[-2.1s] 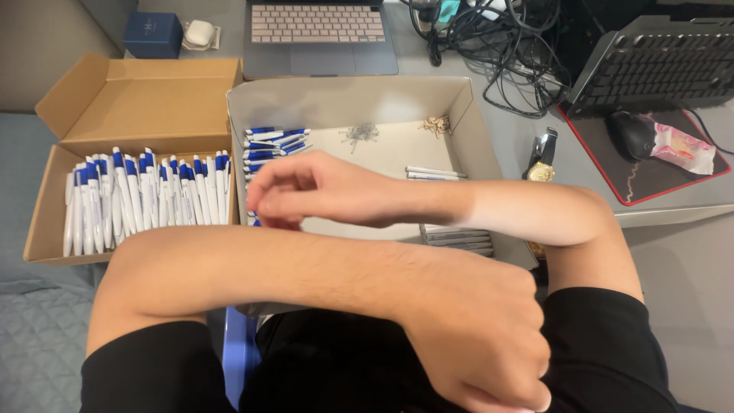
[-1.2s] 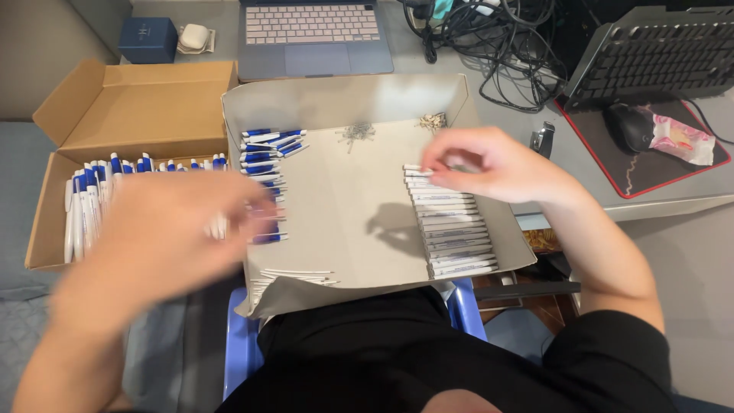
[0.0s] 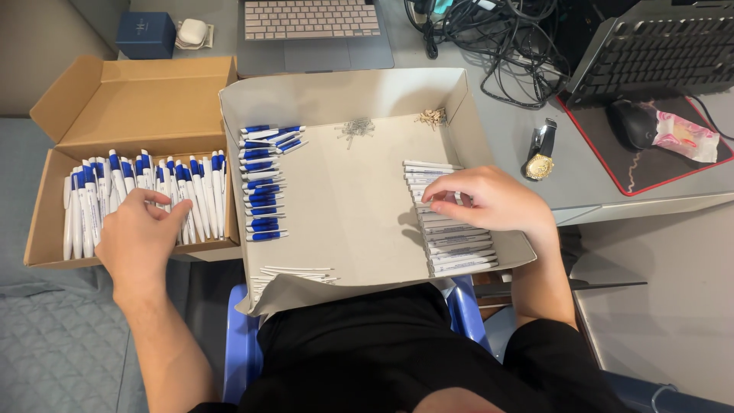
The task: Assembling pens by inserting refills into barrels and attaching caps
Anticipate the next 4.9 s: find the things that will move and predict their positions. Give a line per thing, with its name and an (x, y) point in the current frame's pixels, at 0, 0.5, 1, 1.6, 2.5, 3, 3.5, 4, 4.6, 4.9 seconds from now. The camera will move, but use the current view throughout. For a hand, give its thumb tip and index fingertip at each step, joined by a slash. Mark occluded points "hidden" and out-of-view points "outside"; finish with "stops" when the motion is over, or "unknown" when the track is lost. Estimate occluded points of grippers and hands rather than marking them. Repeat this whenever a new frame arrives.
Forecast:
white pen with blue cap: hidden hidden hidden (136, 161) (370, 215) (390, 209) (385, 212) stops
left hand: (182, 205)/(168, 210) (174, 198)/(158, 201) (173, 198)/(168, 211) (140, 165)/(126, 173) (362, 215)/(380, 214) (326, 223)/(342, 210) (325, 227)/(339, 220) (327, 225)/(338, 224) (333, 227)/(341, 222) (331, 226)/(341, 215)
right hand: (434, 207)/(428, 203) (435, 205)/(427, 202) (435, 206)/(426, 203) (435, 205)/(427, 202) (428, 215)/(418, 209) (446, 202)/(442, 207) (438, 200)/(433, 208) (436, 198)/(430, 210) (436, 196)/(437, 213) (436, 197)/(440, 216)

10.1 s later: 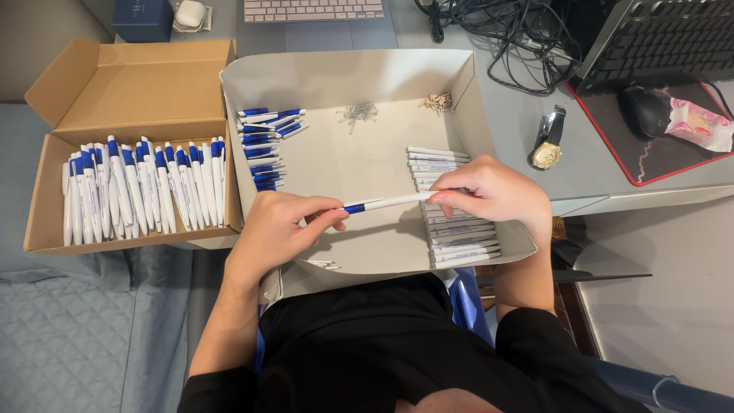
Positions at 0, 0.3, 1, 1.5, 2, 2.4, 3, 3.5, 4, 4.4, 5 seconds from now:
left hand: (336, 210)/(346, 215) (336, 211)/(343, 221) (335, 206)/(343, 224) (342, 216)/(350, 198) (339, 214)/(348, 197) (338, 214)/(347, 200) (336, 212)/(347, 204) (338, 213)/(349, 209) (338, 213)/(346, 216) (342, 216)/(349, 211) (340, 218)/(349, 201)
right hand: (431, 194)/(440, 210) (434, 195)/(430, 204) (436, 200)/(428, 195) (436, 192)/(430, 196) (438, 186)/(433, 203) (436, 185)/(433, 204) (436, 191)/(433, 200) (436, 197)/(431, 197) (436, 200)/(432, 195) (435, 198)/(429, 193) (435, 194)/(434, 199)

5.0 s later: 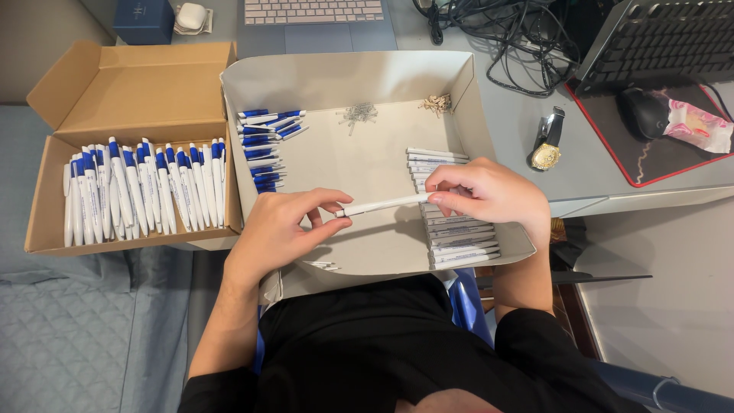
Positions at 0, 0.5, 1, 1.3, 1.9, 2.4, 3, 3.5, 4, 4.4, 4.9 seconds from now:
left hand: (340, 219)/(349, 202) (340, 219)/(350, 206) (340, 216)/(348, 210) (341, 217)/(349, 212) (341, 216)/(346, 218) (338, 214)/(344, 223) (342, 219)/(353, 201) (341, 217)/(352, 204) (343, 216)/(352, 209) (340, 215)/(350, 213) (340, 211)/(349, 221)

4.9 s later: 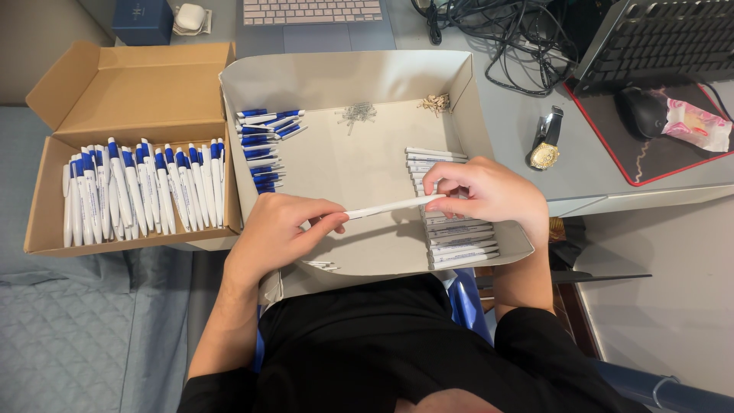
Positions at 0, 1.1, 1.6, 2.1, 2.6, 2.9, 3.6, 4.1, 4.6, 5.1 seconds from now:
left hand: (339, 212)/(348, 221) (340, 212)/(348, 203) (340, 213)/(345, 218) (337, 210)/(341, 227) (344, 219)/(352, 201) (341, 218)/(348, 202) (340, 214)/(350, 208) (345, 217)/(352, 201) (331, 213)/(343, 207) (340, 218)/(349, 208)

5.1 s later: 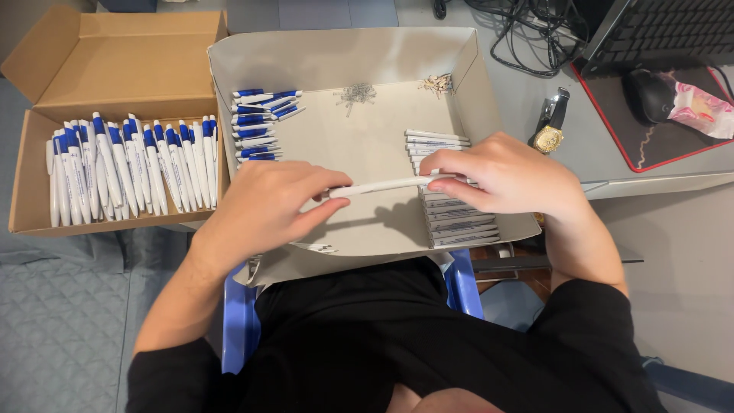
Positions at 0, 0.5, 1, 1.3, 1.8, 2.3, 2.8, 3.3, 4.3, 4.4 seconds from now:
white pen with blue cap: (381, 186) (386, 181) (373, 182) (365, 182) (358, 173) (363, 172) (368, 178) (363, 169) (349, 179) (344, 180)
left hand: (338, 197)/(347, 187) (354, 191)/(358, 182) (359, 196)/(357, 181) (352, 193)/(351, 182) (344, 182)/(360, 170) (346, 182)/(365, 158) (353, 182)/(374, 173) (360, 177)/(372, 159) (325, 183)/(340, 175) (317, 181)/(331, 175)
right hand: (435, 185)/(432, 181) (419, 184)/(402, 178) (380, 191)/(374, 182) (381, 175)/(365, 178) (387, 176)/(389, 190) (391, 180)/(368, 183) (375, 183)/(364, 202) (377, 178)/(370, 200) (377, 174)/(361, 183) (379, 160)/(364, 170)

